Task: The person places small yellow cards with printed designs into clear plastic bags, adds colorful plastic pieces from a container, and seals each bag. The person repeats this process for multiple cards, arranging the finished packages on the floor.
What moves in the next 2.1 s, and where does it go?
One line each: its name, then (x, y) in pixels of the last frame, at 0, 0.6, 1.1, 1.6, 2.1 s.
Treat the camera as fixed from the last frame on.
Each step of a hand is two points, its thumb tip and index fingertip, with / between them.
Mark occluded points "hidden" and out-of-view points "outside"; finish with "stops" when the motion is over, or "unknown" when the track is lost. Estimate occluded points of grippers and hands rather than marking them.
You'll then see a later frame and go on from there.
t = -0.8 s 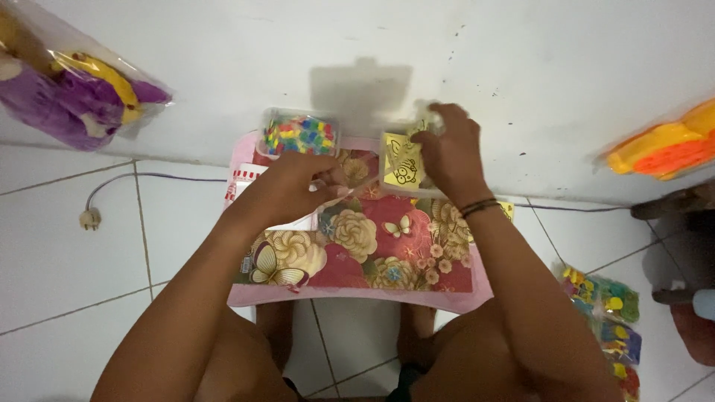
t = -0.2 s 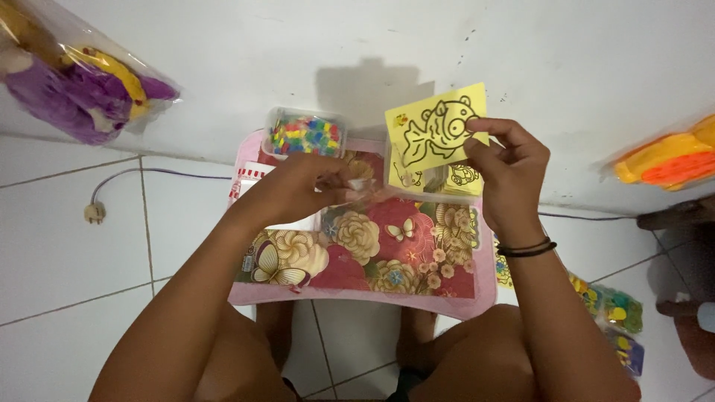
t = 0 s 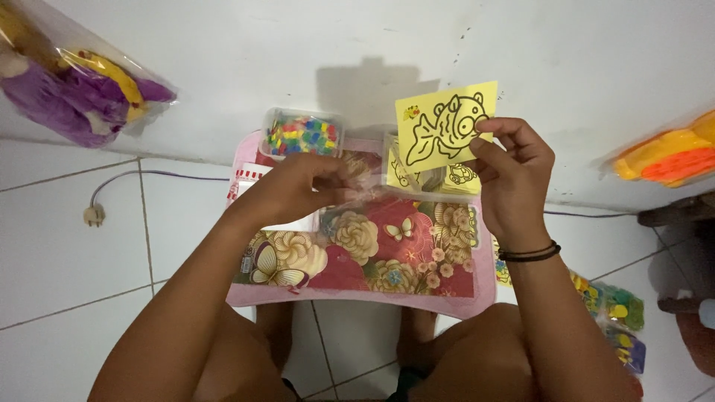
yellow card with fish drawing: (447, 126) (420, 140) (414, 149) (429, 128) (412, 136)
small clear plastic bag: (362, 182) (363, 171) (356, 191) stops
left hand: (347, 195)/(350, 192) (353, 187)/(359, 182) (349, 197)/(357, 191) (353, 191)/(359, 186) (360, 185)/(365, 184)
right hand: (472, 144)/(479, 127) (453, 149)/(461, 140) (447, 153)/(452, 141) (459, 142)/(468, 132) (446, 148)/(455, 138)

